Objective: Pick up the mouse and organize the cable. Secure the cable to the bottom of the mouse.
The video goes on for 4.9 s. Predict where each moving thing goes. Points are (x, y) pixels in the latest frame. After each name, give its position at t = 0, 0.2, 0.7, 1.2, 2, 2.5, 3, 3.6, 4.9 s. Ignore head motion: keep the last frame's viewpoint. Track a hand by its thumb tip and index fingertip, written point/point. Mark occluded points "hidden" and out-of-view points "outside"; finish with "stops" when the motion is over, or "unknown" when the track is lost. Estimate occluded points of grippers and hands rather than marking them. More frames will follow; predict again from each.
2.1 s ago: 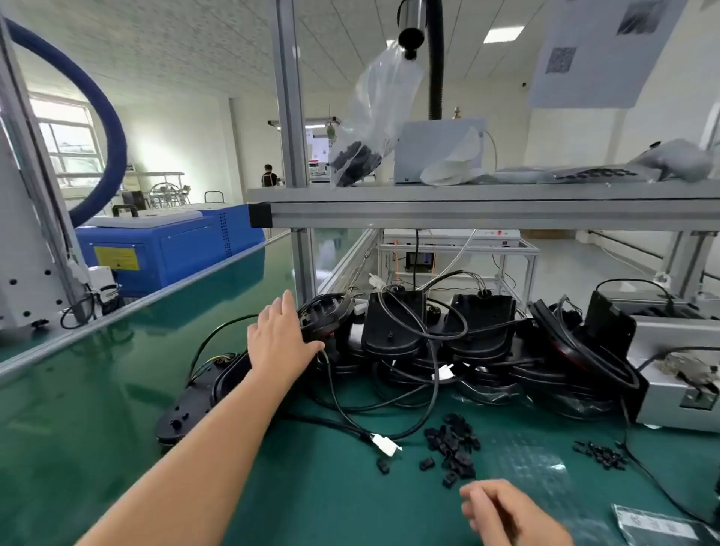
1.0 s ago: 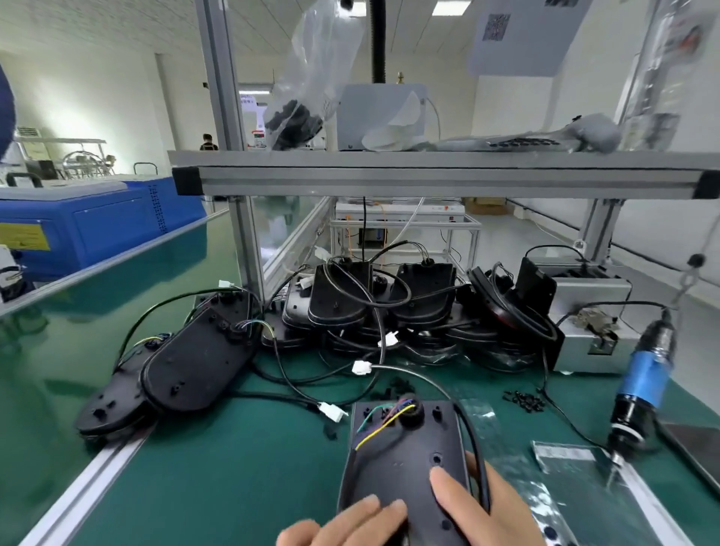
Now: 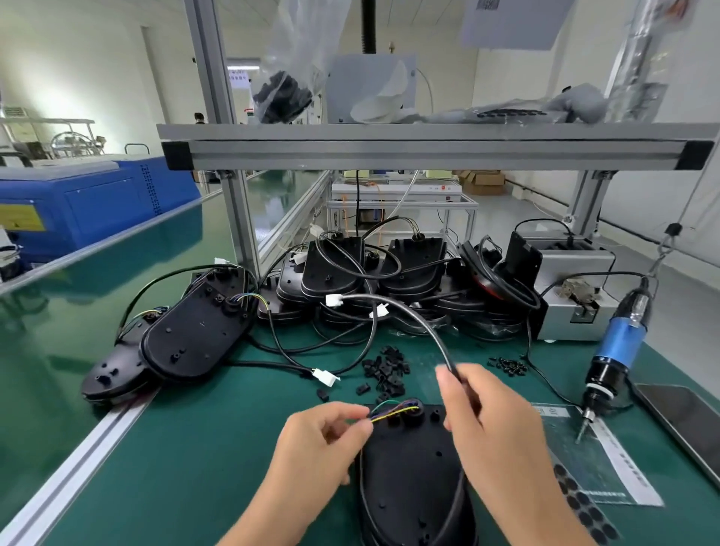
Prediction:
black oval mouse housing with cable: (414, 478) (414, 478) (414, 478) (414, 478) (414, 478) (413, 468) (417, 461) (391, 489) (392, 495)
small black cable clamp: hidden hidden hidden hidden hidden hidden hidden (387, 384) (397, 425)
left hand: (366, 419)/(374, 417) (291, 307)/(330, 327) (291, 270)/(319, 282) (235, 235)/(262, 242) (162, 236)/(183, 257) (299, 355)/(280, 347) (377, 377)/(378, 367) (393, 380)/(382, 383) (400, 441)/(404, 415)
right hand: (437, 372)/(435, 397) (415, 378)/(389, 360) (345, 355)/(313, 373) (254, 337)/(240, 375) (282, 485)/(297, 474) outside/(327, 477) (414, 445)/(393, 408) (405, 419)/(389, 406) (409, 408)/(396, 408)

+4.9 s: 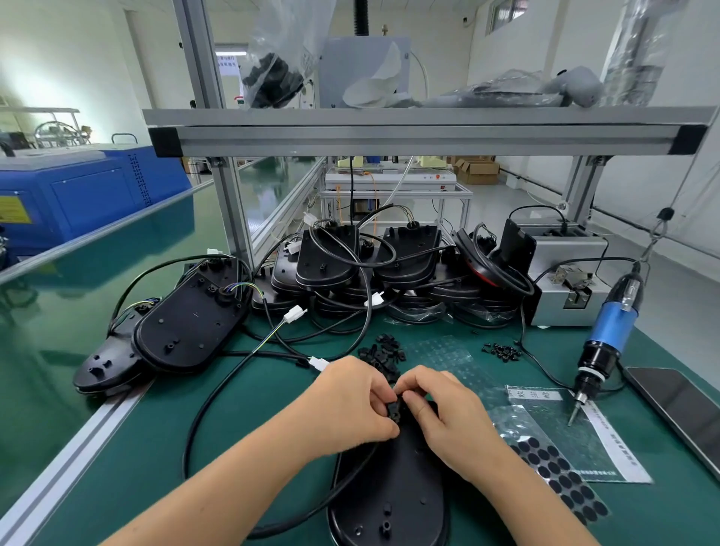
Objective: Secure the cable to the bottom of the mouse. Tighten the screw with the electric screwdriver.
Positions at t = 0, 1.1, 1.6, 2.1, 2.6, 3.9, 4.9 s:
black oval mouse housing with cable: (388, 478) (408, 481) (407, 480) (413, 474) stops
blue and black electric screwdriver: (610, 333) (610, 333) (610, 333) (609, 334) (605, 331) (533, 291) (504, 271)
small black cable clamp: (393, 410) (376, 408) (380, 412) hidden hidden hidden hidden
left hand: (396, 426)/(400, 401) (369, 403)/(382, 399) (374, 407)/(383, 396) (498, 342)/(515, 338) (483, 376)/(510, 357) (457, 343)/(447, 342) (404, 383)/(407, 367)
right hand: (405, 394)/(392, 393) (384, 405)/(379, 395) (400, 382)/(399, 378) (614, 344)/(630, 347) (598, 322)/(585, 333) (578, 272)/(515, 274) (558, 251)/(485, 245)

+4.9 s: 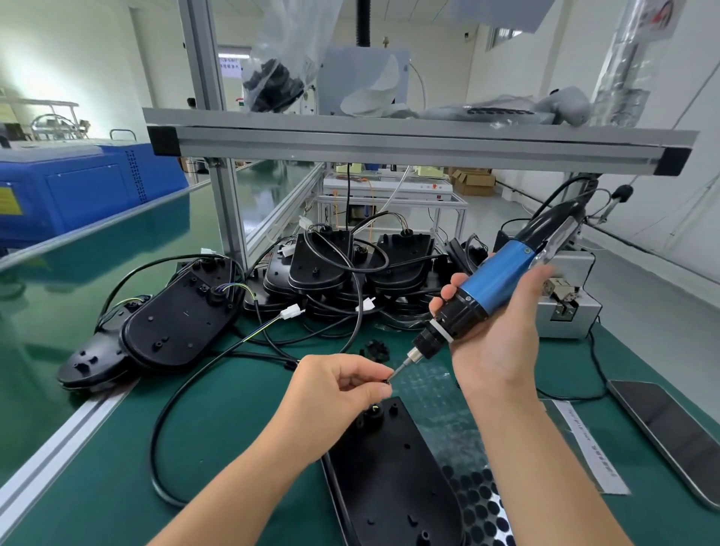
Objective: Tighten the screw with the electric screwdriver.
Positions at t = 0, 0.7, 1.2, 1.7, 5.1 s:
blue and black electric screwdriver: (492, 281) (483, 282) (431, 301) (394, 302) (462, 303)
small black screw: (387, 381) (381, 386) (352, 408) (347, 409) hidden
left hand: (390, 388)/(393, 372) (370, 402)/(360, 414) (353, 397)/(345, 412) (353, 394)/(341, 411) (349, 401)/(348, 412)
right hand: (543, 263)/(475, 256) (537, 267)/(466, 258) (472, 283)/(418, 273) (424, 291)/(393, 272) (511, 289)/(449, 279)

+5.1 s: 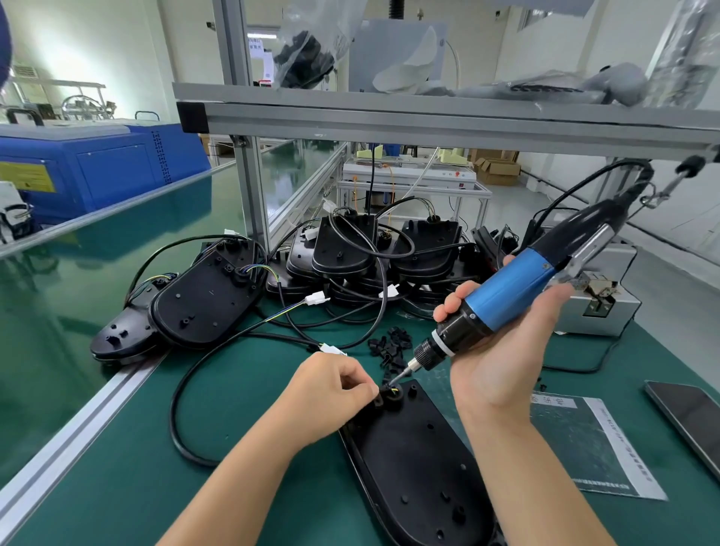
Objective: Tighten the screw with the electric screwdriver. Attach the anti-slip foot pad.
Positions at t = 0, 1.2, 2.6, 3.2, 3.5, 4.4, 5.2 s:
black oval mouse housing with cable: (412, 462) (402, 458) (396, 458) (395, 428) stops
blue and black electric screwdriver: (509, 290) (410, 282) (575, 314) (596, 332) (629, 347) stops
clear sheet of black foot pads: (520, 441) (520, 441) (520, 441) (544, 512) (531, 501) (496, 433) (487, 430)
small black cable clamp: (378, 402) (376, 399) (367, 390) (329, 377) stops
left hand: (374, 387)/(373, 398) (373, 384)/(365, 401) (364, 374)/(365, 380) (519, 537)/(451, 441) (485, 467)/(451, 427) (470, 378)/(475, 375) (470, 371)/(472, 386)
right hand: (558, 278)/(490, 266) (433, 259)/(386, 257) (604, 276)/(569, 295) (580, 353)/(603, 347) (471, 447)/(458, 409) (477, 384)/(478, 374) (479, 383)/(485, 383)

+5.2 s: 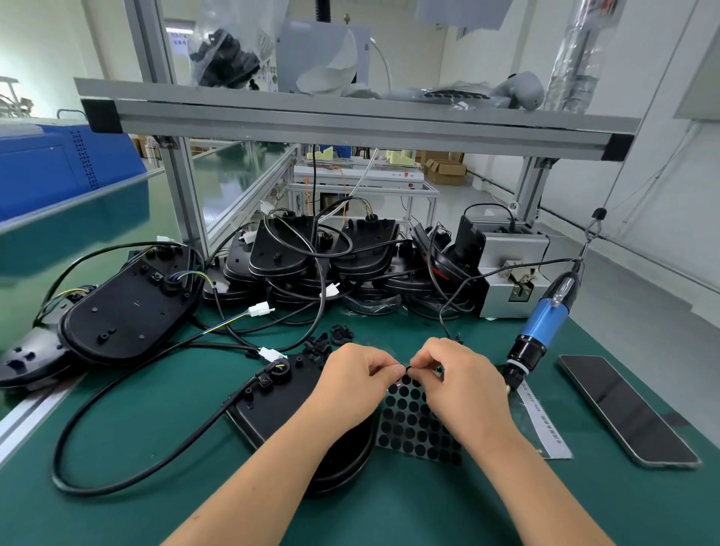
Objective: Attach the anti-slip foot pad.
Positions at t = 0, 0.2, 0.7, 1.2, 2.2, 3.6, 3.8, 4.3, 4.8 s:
black oval mouse housing with cable: (295, 414) (295, 414) (295, 414) (295, 414) (288, 426) (301, 425) (302, 425) (310, 424) (308, 423)
clear sheet of black foot pads: (416, 414) (416, 413) (415, 418) (416, 422) (376, 472) stops
round black foot pad: (407, 368) (408, 369) (407, 370) (407, 372) (336, 381) (316, 386) (317, 387) (319, 384) hidden
left hand: (401, 361)/(404, 375) (401, 362)/(405, 376) (403, 360)/(406, 375) (403, 362)/(403, 379) (281, 352)/(262, 389) (276, 351)/(281, 374) (278, 351)/(283, 374) (276, 351)/(282, 373) (131, 369)/(113, 361)
right hand: (411, 371)/(415, 371) (409, 370)/(415, 369) (407, 371)/(410, 371) (408, 371)/(409, 373) (334, 381)/(334, 387) (320, 380)/(317, 389) (319, 382)/(316, 386) (313, 382)/(331, 376) (326, 371)/(339, 376)

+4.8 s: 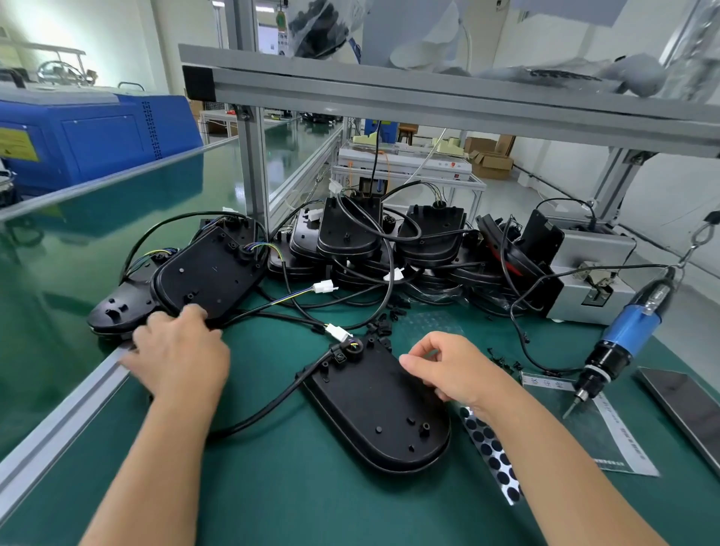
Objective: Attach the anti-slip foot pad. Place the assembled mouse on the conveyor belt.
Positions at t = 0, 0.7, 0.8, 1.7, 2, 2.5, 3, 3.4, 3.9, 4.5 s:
black oval mouse housing with cable: (377, 403) (374, 401) (376, 405) (369, 373) (365, 354) (347, 377) (341, 391) (197, 343) outside outside
left hand: (213, 331)/(196, 321) (309, 342)/(288, 372) (352, 336)/(338, 377) (331, 323)/(258, 308) (348, 377)/(339, 344) (322, 329)/(344, 337) (322, 376)/(339, 345) (167, 345)/(174, 313) outside outside
right hand: (398, 354)/(409, 361) (392, 373)/(423, 380) (387, 373)/(412, 388) (409, 343)/(407, 337) (421, 319)/(411, 311) (357, 317)/(329, 304) (342, 333)/(308, 313) (220, 314)/(225, 271) outside (28, 400)/(3, 425)

